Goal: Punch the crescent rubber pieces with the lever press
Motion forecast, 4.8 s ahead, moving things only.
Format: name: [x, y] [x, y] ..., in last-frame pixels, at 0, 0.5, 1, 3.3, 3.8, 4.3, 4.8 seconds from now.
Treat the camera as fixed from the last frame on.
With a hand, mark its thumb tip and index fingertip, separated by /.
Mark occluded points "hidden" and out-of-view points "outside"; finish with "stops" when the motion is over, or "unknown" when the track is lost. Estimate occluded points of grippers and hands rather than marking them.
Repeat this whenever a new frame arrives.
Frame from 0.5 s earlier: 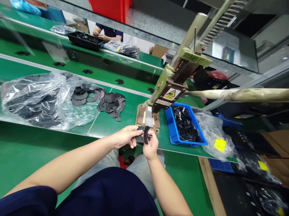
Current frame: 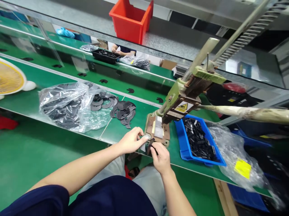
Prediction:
small black clip: hidden hidden hidden hidden hidden [200, 130] [204, 139]
left hand: [149, 139]/[143, 138] [150, 139]/[142, 145] [150, 142]/[148, 143] [140, 140]/[137, 142] stops
right hand: [152, 149]/[149, 145] [151, 148]/[149, 145] [153, 148]/[150, 145] [206, 123]/[207, 124] unknown

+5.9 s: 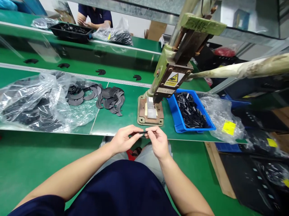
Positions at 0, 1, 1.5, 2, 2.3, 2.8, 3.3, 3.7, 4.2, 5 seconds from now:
tape-wrapped press lever: [244, 70] [244, 70] [269, 67] [201, 107] [198, 109] [198, 109] [197, 109] [198, 109] [199, 109] [197, 107]
small black clip: [143, 133] [146, 126] [151, 107] stops
dark crescent rubber piece: hidden hidden hidden hidden hidden [99, 100] [140, 108] [152, 107] [152, 108] [150, 106]
left hand: [140, 135]/[144, 132] [140, 127]/[143, 127] [148, 107]/[151, 107] [148, 109]/[153, 108] [130, 100]/[132, 98] [104, 103]/[99, 101] [144, 101]/[140, 106] [154, 103]/[151, 105] [154, 104]/[150, 105] [121, 95]/[120, 91]
right hand: [148, 131]/[146, 130] [152, 127]/[151, 125] [277, 67]/[263, 56] [201, 121]/[200, 128] [200, 127]/[195, 128] [200, 129]/[195, 130] [202, 127]/[194, 131] [203, 127]/[194, 131] [203, 127]/[196, 131] [202, 126]/[196, 130]

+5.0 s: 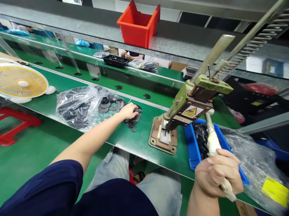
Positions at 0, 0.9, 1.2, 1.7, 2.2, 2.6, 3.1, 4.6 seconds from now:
tape-wrapped press lever: [214, 145] [214, 146] [214, 147] [214, 146] [213, 145] [237, 145] outside outside
small black clip: [166, 131] [166, 131] [166, 131] [166, 131] [166, 131] [165, 132] [162, 137] [158, 142]
dark crescent rubber piece: [164, 130] [164, 130] [164, 130] [164, 130] [164, 130] [163, 134] [155, 143] [143, 150]
dark crescent rubber piece: [136, 111] [151, 128] [157, 123] [160, 128] [160, 129] [162, 129] [159, 134] [156, 140]
left hand: [138, 113]/[138, 109] [151, 130]/[150, 130] [159, 126]/[156, 126] [163, 128]/[160, 128] [164, 130]/[160, 129] [163, 129]/[160, 130] [161, 136]/[152, 136] [159, 142]/[150, 142]
right hand: [218, 170]/[212, 173] [217, 170]/[212, 173] [218, 170]/[211, 172] [218, 169]/[212, 173] [219, 169]/[211, 173] [257, 161]/[249, 163] [166, 145]/[168, 138] [157, 149]/[157, 144]

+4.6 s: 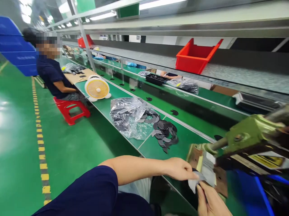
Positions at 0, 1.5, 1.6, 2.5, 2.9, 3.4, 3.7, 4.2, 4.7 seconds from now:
small black clip: hidden hidden hidden outside [211, 205] [197, 209] [197, 209] [197, 173] [210, 171]
left hand: [203, 183]/[188, 177] [183, 178]/[177, 178] [183, 178]/[178, 178] [181, 175]/[177, 175] [199, 203]/[205, 195] [194, 209]/[203, 208] [198, 212]/[199, 208] [201, 174]/[195, 170] [208, 170]/[209, 174]

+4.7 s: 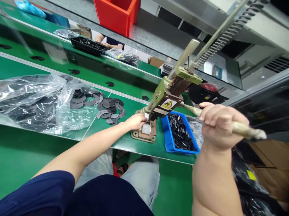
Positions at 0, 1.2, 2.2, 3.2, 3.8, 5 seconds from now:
tape-wrapped press lever: [214, 119] [184, 129] [185, 130] [187, 130] [183, 130] [185, 129]
dark crescent rubber piece: hidden [124, 111] [142, 118] [145, 123] stops
dark crescent rubber piece: hidden [120, 127] [120, 127] [120, 127] [120, 130] [145, 117]
left hand: [146, 122]/[147, 124] [126, 114]/[128, 111] [140, 122]/[140, 120] [148, 122]/[146, 120] [123, 128]/[121, 121] [144, 120]/[143, 120]
right hand: [222, 115]/[214, 127] [184, 142]/[181, 147] stops

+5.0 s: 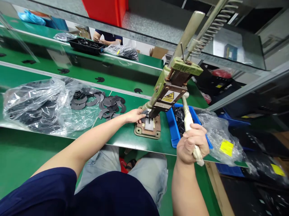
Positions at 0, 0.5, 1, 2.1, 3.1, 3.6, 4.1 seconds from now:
tape-wrapped press lever: [189, 123] [190, 123] [233, 91] [240, 96] stops
small black clip: [149, 119] [149, 119] [149, 118] [147, 135] [145, 132] [144, 136] [145, 139]
dark crescent rubber piece: [148, 119] [148, 119] [144, 120] [142, 140] [134, 140] [135, 141] [144, 141]
dark crescent rubber piece: [145, 112] [144, 115] [139, 114] [133, 136] [120, 137] [127, 136] [145, 142]
left hand: [147, 116]/[146, 116] [148, 117]/[146, 118] [148, 117]/[146, 118] [146, 132]/[140, 133] [147, 133]/[138, 134] [142, 131]/[135, 136] [140, 142]/[143, 140]
right hand: [190, 139]/[187, 143] [192, 139]/[188, 144] [225, 101]/[252, 82] [147, 137]/[144, 135] [144, 136]/[144, 133] [145, 138]/[143, 134] [151, 140]/[148, 136]

